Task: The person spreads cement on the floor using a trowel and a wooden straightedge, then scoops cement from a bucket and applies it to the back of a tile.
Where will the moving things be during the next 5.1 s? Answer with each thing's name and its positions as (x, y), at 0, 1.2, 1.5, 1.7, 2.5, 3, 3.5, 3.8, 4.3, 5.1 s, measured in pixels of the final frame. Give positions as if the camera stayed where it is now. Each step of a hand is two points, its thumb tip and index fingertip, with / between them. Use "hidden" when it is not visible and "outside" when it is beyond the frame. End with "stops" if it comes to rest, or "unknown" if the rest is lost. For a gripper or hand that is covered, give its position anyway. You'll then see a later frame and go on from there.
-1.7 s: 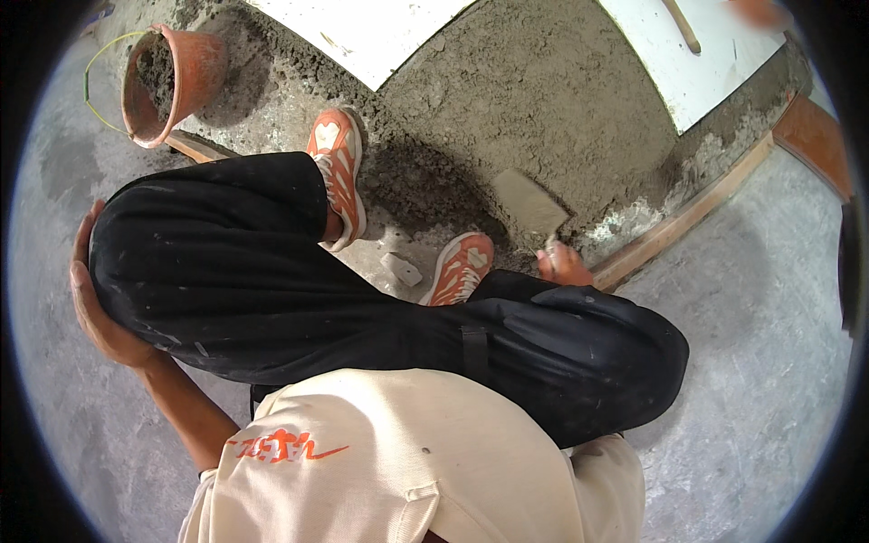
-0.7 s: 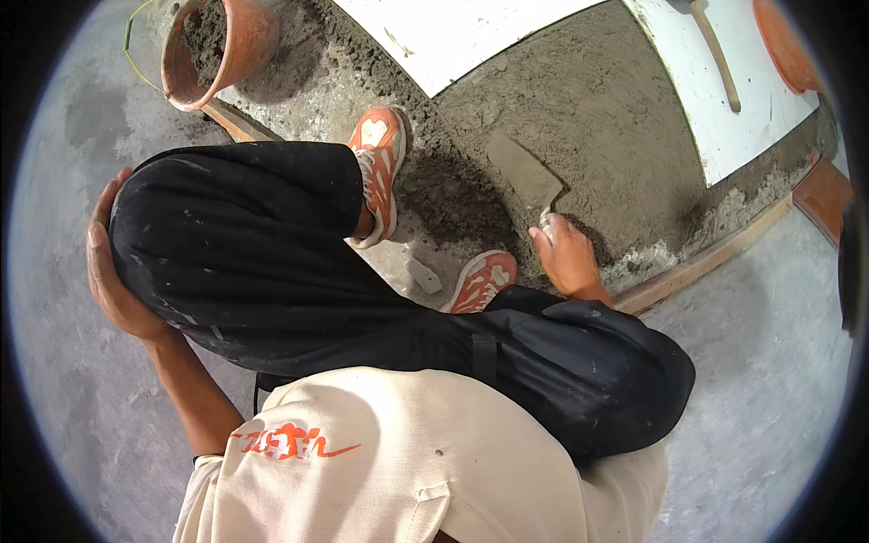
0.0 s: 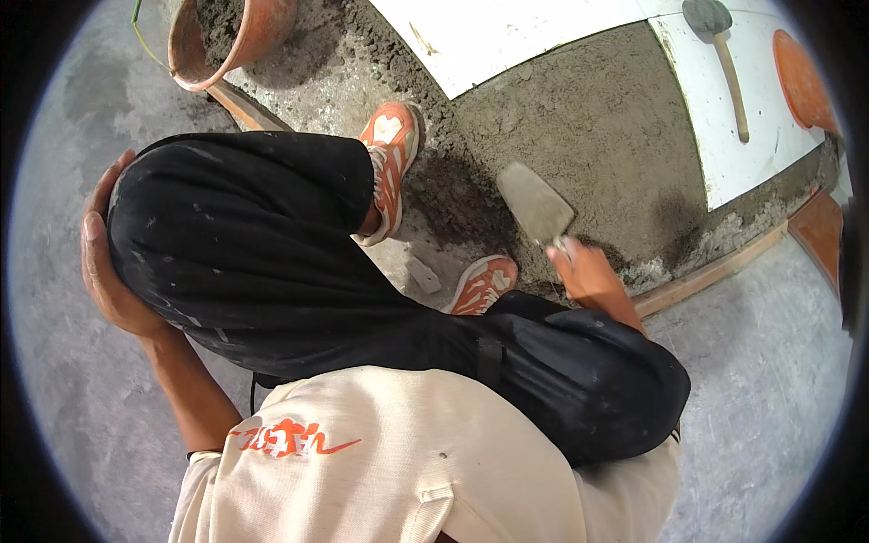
metal trowel with wooden handle: (539, 210) (532, 221) (532, 241) (554, 254) (457, 129) (543, 212) (538, 214) (510, 149) (541, 147) (547, 248)
left hand: (89, 220)/(117, 161) outside outside outside outside outside outside outside outside outside
right hand: (548, 251)/(560, 252) (508, 269)/(519, 265) (511, 290)/(524, 278) (524, 292)/(532, 288) (469, 178)/(456, 184) (538, 249)/(521, 253) (534, 250)/(519, 254) (517, 199)/(502, 208) (534, 189)/(517, 197) (534, 282)/(517, 281)

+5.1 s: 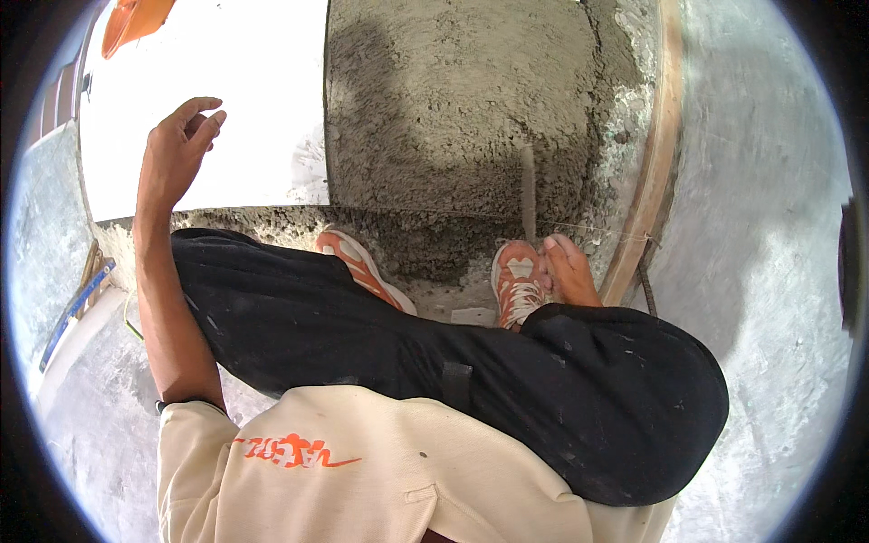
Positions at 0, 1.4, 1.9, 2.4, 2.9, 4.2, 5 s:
metal trowel with wooden handle: (528, 201) (507, 235) (529, 195) (589, 118) (465, 159) (583, 107) (577, 51)
right hand: (546, 239)/(537, 251) (549, 260)/(560, 255) (562, 228)/(576, 224) (608, 155)/(611, 166) (498, 201)/(506, 194) (600, 150)/(611, 143) (595, 89)/(606, 90)

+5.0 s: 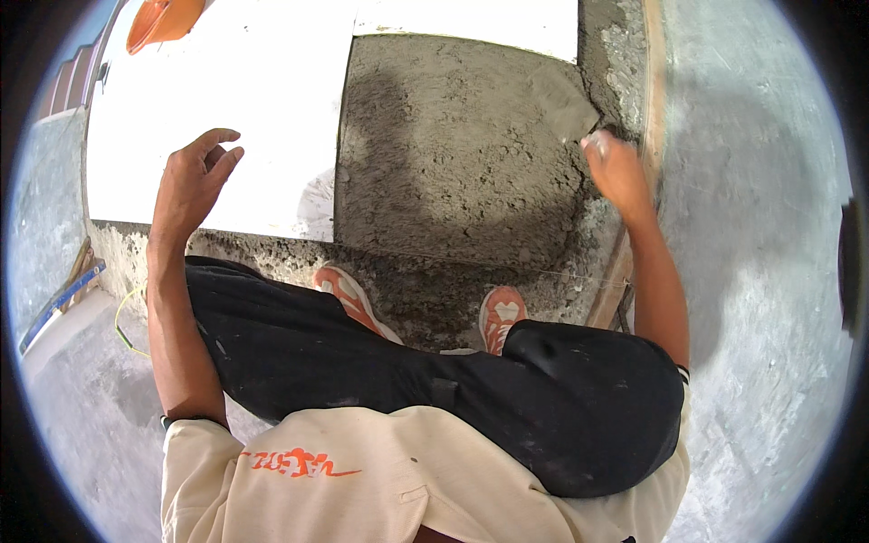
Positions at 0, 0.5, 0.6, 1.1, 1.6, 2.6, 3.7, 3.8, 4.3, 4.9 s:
metal trowel with wooden handle: (570, 111) (502, 171) (512, 134) (477, 239) (535, 237) (567, 263) (532, 270) (508, 263) (591, 220) (524, 231)
left hand: (235, 150)/(232, 137) (227, 157)/(223, 144) (218, 154)/(214, 142) (183, 142)/(179, 138) (190, 140)/(186, 133) (199, 134)/(193, 128) (204, 131)/(199, 122) stops
right hand: (584, 147)/(593, 147) (543, 185)/(553, 177) (541, 166)/(550, 158) (518, 255)/(528, 250) (561, 274)/(565, 270) (600, 295)/(608, 287) (538, 314)/(547, 310) (519, 313)/(529, 304) (587, 268)/(599, 263) (551, 271)/(564, 259)

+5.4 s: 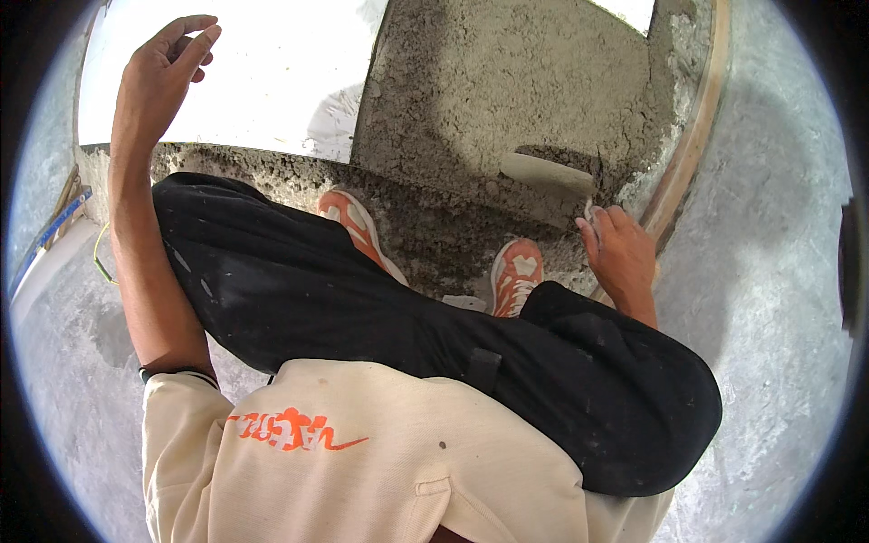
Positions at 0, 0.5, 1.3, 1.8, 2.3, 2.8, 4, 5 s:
metal trowel with wooden handle: (554, 182) (546, 174) (537, 203) (507, 187) (444, 153) (441, 135) (445, 74) (431, 22)
left hand: (213, 31)/(210, 23) (216, 28)/(212, 22) (49, 214)/(58, 187) (51, 229)/(57, 209) (56, 229)/(60, 211) (60, 230)/(66, 211) (57, 228)/(63, 206) (55, 217)/(61, 193)
right hand: (581, 223)/(595, 217) (577, 212)/(581, 222) (567, 228)/(582, 230) (542, 214)/(558, 212) (487, 173)/(499, 160) (474, 155)/(494, 146) (492, 80)/(513, 79) (421, 37)/(436, 49)

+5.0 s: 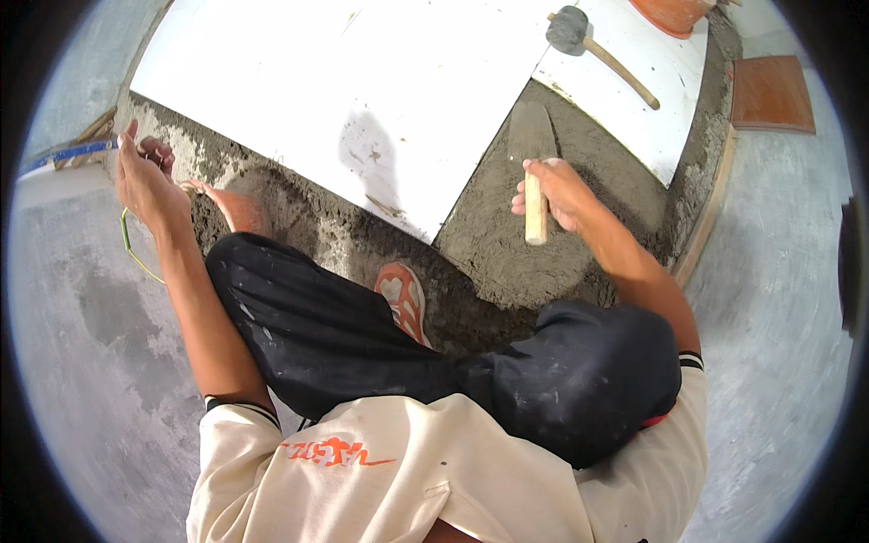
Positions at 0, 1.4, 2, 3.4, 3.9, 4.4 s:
metal trowel with wooden handle: (534, 152) (642, 182) (662, 230) (645, 235) (644, 268) (605, 212)
left hand: (124, 139)/(139, 119) (147, 88)/(168, 69) (159, 71)/(180, 53) (168, 61)/(188, 44) stops
right hand: (526, 163)/(527, 174) (670, 199)/(672, 195) (668, 259)/(666, 261) (644, 265)/(647, 266) (640, 300)/(632, 302) (610, 247)/(615, 245)

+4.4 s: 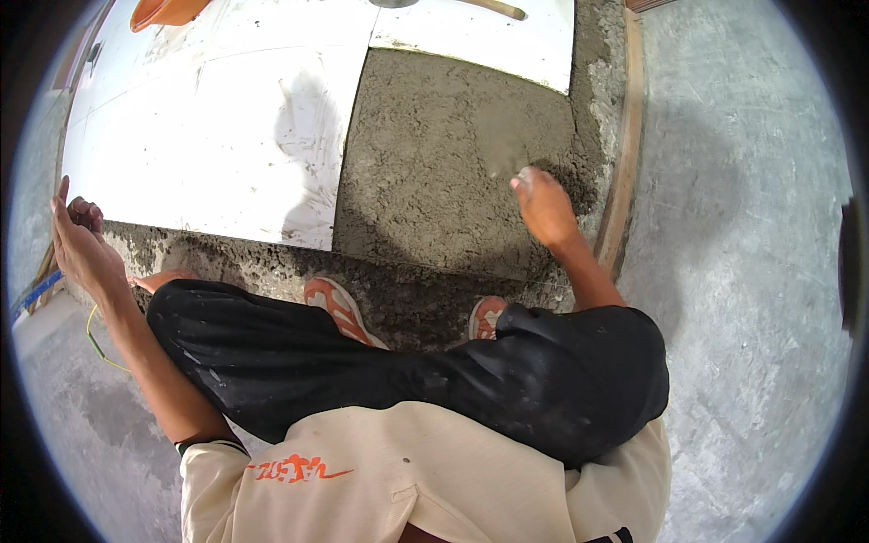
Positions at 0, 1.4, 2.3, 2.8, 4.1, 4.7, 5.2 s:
metal trowel with wooden handle: (504, 145) (577, 194) (536, 147) (535, 187) (486, 248) (473, 263) (425, 259)
right hand: (522, 179)/(530, 175) (586, 230)/(582, 238) (560, 178)/(571, 182) (556, 229)/(565, 225) (517, 275)/(520, 272) (508, 289)/(515, 276) (466, 275)/(473, 268)

